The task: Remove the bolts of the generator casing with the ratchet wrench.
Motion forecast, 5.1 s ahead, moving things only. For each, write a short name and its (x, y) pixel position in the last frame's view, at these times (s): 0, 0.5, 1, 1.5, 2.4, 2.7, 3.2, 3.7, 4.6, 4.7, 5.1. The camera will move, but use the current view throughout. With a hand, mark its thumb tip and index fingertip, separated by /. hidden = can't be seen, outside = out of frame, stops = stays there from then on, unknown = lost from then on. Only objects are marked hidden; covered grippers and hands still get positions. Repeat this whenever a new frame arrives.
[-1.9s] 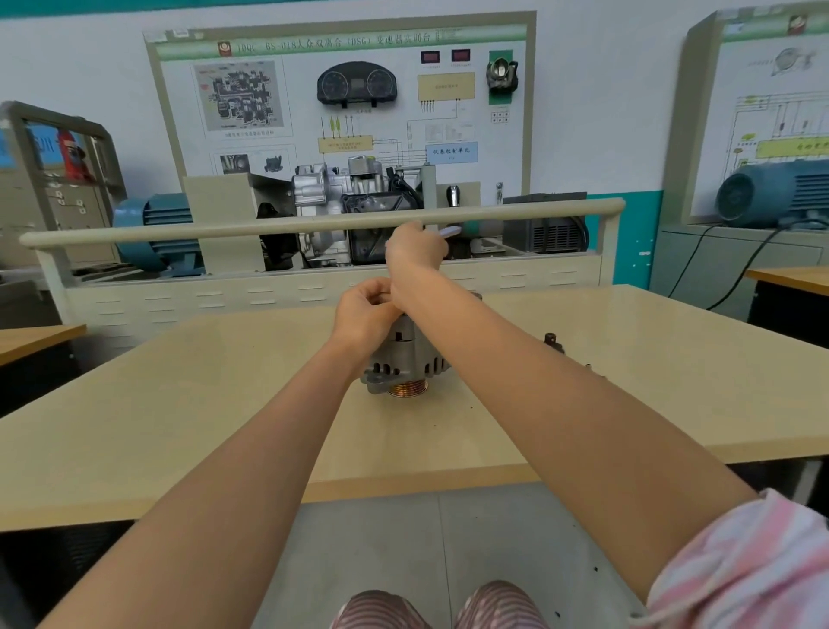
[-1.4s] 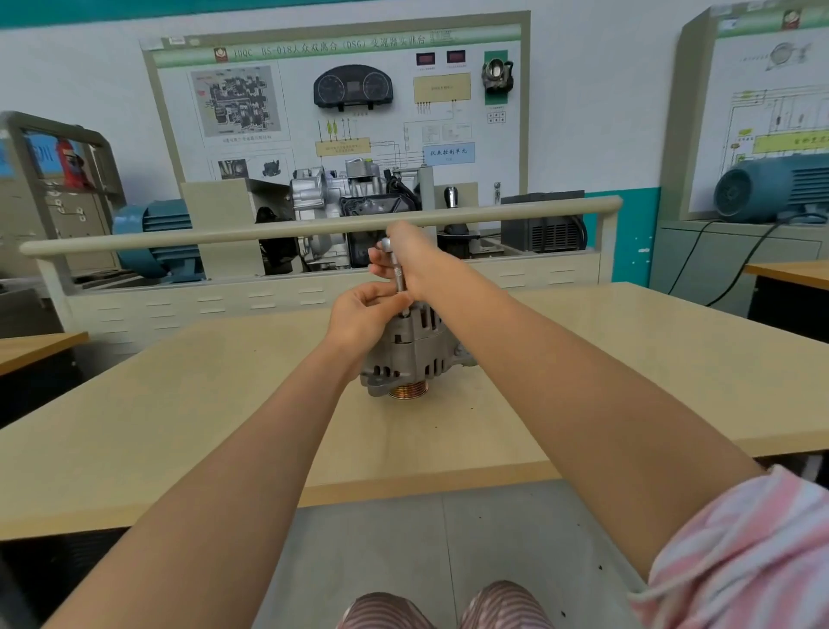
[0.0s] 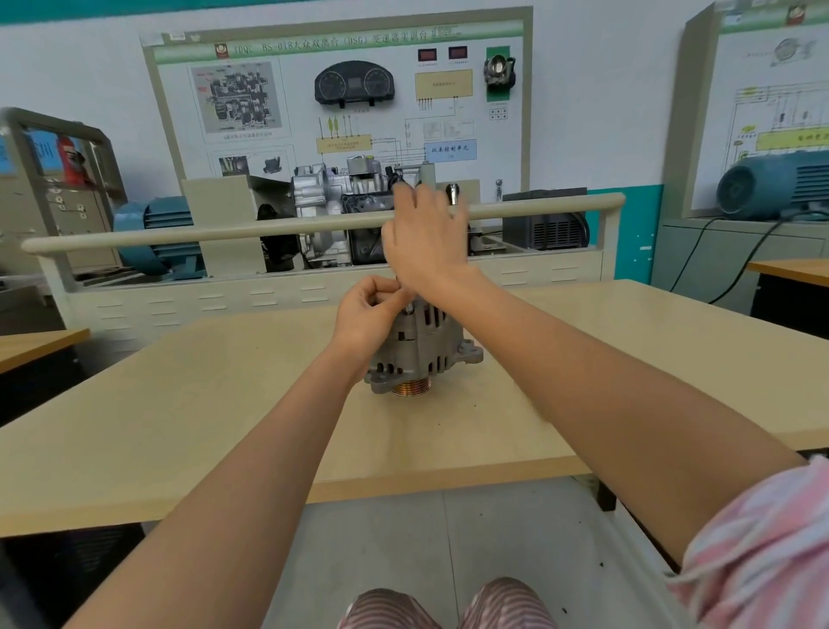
ratchet wrench with green and grey handle: (430, 233) (454, 229) (407, 228) (390, 231) (344, 257) (360, 242) (420, 241) (457, 232) (444, 230) (438, 227) (461, 230)
left hand: (411, 290)/(405, 291) (402, 294)/(405, 287) (405, 295)/(414, 290) (406, 291)/(417, 284) (379, 299)/(394, 294) (384, 297)/(392, 299) (417, 292)/(416, 290) (419, 289)/(412, 287) (412, 288)/(419, 289) (413, 288)/(416, 290) (401, 296)/(401, 290)
right hand: (394, 212)/(406, 194) (372, 236)/(389, 232) (376, 231)/(382, 253) (363, 222)/(381, 250) (322, 255)/(346, 280) (339, 235)/(358, 257) (365, 241)/(382, 246) (368, 239)/(391, 253) (368, 234)/(386, 260) (370, 235)/(383, 260) (367, 236)/(376, 217)

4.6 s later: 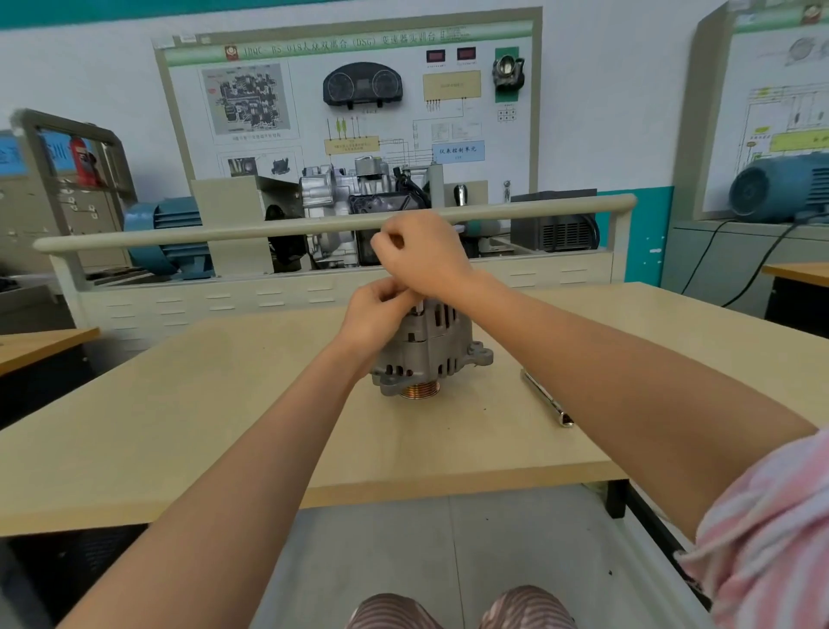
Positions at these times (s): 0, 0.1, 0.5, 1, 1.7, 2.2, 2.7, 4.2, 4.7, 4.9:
ratchet wrench with green and grey handle: (456, 230) (449, 227) (473, 230) (459, 232) (457, 229) (415, 235) (408, 234) (413, 232) (441, 223) (401, 232)
left hand: (422, 289)/(429, 290) (423, 289)/(426, 291) (411, 297)/(410, 291) (427, 285)/(424, 290) (407, 304)/(415, 298) (420, 294)/(427, 288) (419, 290)/(427, 282) (421, 288)/(426, 279) (414, 296)/(420, 290) (417, 289)/(426, 285)
right hand: (378, 233)/(397, 260) (380, 234)/(393, 260) (377, 235)/(386, 217) (397, 213)/(403, 250) (397, 214)/(401, 220) (391, 218)/(392, 250) (394, 212)/(399, 245) (402, 211)/(408, 239) (383, 215)/(394, 252) (381, 214)/(390, 242)

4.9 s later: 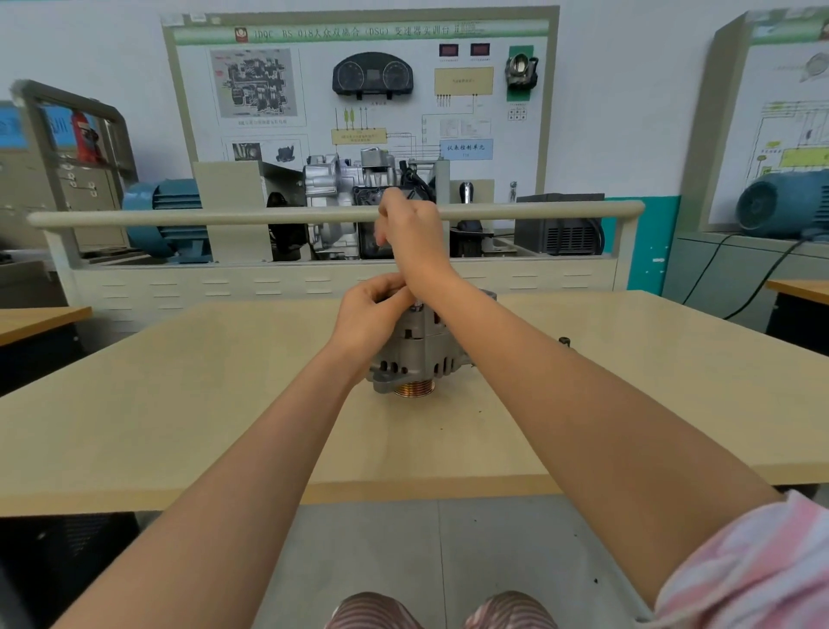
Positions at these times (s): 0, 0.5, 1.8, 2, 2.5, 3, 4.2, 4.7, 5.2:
ratchet wrench with green and grey handle: (404, 223) (466, 220) (471, 221) (417, 218) (460, 218) (473, 222) (416, 219) stops
left hand: (418, 284)/(427, 280) (411, 294)/(419, 291) (404, 297)/(410, 292) (420, 284)/(428, 275) (409, 296)/(418, 290) (404, 299)/(411, 292) (413, 294)/(421, 290) (423, 283)/(427, 273) (422, 285)/(427, 277)
right hand: (384, 204)/(391, 233) (390, 207)/(392, 244) (388, 214)/(388, 244) (412, 193)/(410, 231) (393, 202)/(393, 243) (390, 215)/(390, 240) (395, 202)/(393, 242) (413, 191)/(416, 216) (409, 186)/(405, 226)

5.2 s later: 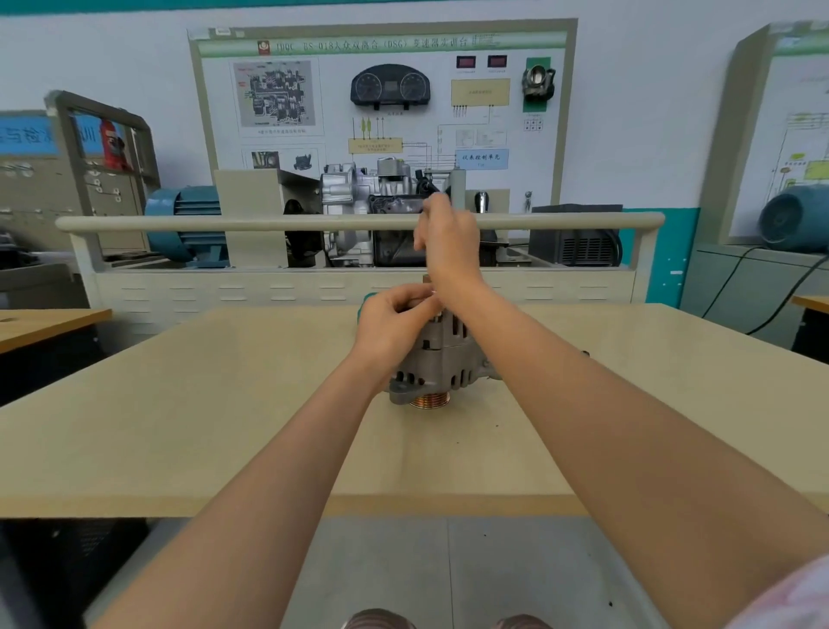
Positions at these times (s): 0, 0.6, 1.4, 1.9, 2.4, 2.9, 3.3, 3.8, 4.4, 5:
ratchet wrench with green and grey handle: (433, 230) (482, 236) (493, 231) (440, 229) (420, 227) (431, 227) (500, 238) (440, 230) (414, 235) (437, 235)
left hand: (441, 296)/(446, 287) (425, 306)/(433, 305) (419, 311)/(426, 314) (442, 297)/(444, 294) (441, 299)/(446, 291) (439, 297)/(452, 293) (419, 312)/(427, 316) (433, 301)/(444, 299) (443, 294)/(447, 287) (444, 293)/(443, 284)
right hand: (430, 196)/(426, 236) (413, 221)/(411, 255) (411, 225)/(416, 238) (434, 204)/(432, 238) (451, 197)/(433, 231) (436, 195)/(430, 228) (427, 225)/(426, 239) (435, 205)/(405, 244) (444, 196)/(444, 214) (441, 189)/(433, 223)

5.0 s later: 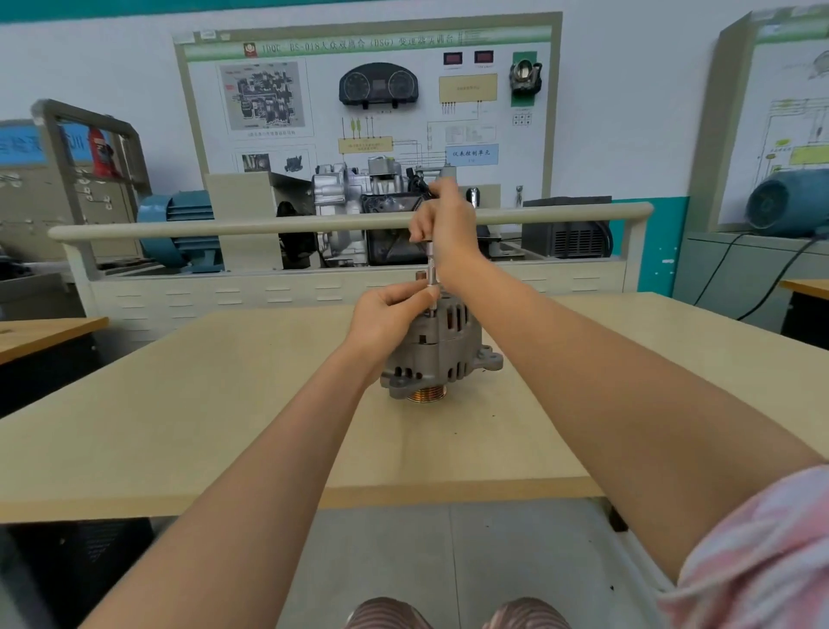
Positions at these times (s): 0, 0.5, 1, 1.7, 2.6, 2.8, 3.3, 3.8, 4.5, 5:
ratchet wrench with green and grey handle: (427, 232) (485, 229) (430, 228) (459, 227) (483, 229) (419, 226) (464, 232) (427, 230) (453, 232) (418, 230)
left hand: (437, 289)/(436, 280) (414, 304)/(423, 300) (429, 298)/(436, 295) (424, 304)/(434, 302) (416, 296)/(424, 300) (436, 286)/(449, 296) (422, 301)/(428, 308) (429, 297)/(439, 301) (424, 301)/(433, 304) (441, 290)/(449, 294)
right hand: (430, 188)/(424, 221) (397, 226)/(404, 248) (409, 206)/(407, 245) (403, 213)/(405, 254) (399, 219)/(401, 251) (410, 198)/(413, 232) (403, 206)/(402, 250) (413, 203)/(399, 250) (402, 215)/(400, 250) (429, 191)/(431, 218)

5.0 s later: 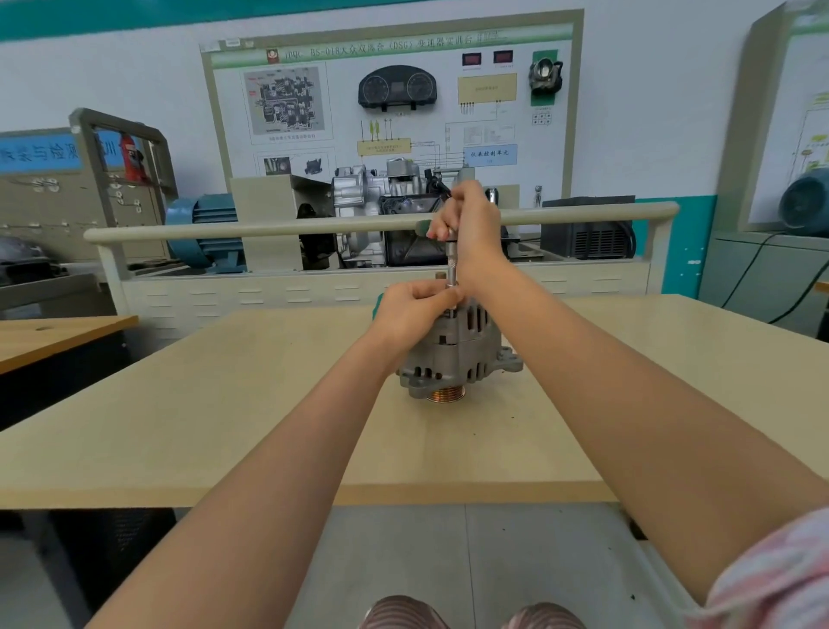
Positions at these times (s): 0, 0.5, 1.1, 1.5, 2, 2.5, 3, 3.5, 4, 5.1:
ratchet wrench with green and grey handle: (439, 231) (481, 221) (512, 227) (504, 228) (418, 232) (497, 222) (506, 222) (429, 230) (463, 227) (481, 220)
left hand: (461, 290)/(469, 294) (457, 295)/(464, 296) (432, 303)/(439, 304) (452, 299)/(462, 296) (456, 289)/(465, 292) (447, 298)/(459, 296) (445, 304)/(455, 304) (456, 289)/(465, 287) (460, 288)/(472, 290) (443, 301)/(456, 304)
right hand: (450, 191)/(453, 218) (419, 196)/(427, 242) (412, 226)/(433, 218) (437, 217)/(442, 233) (440, 189)/(439, 228) (422, 219)/(429, 244) (430, 229)/(437, 241) (435, 196)/(431, 230) (441, 204)/(448, 240) (429, 220)/(427, 247)

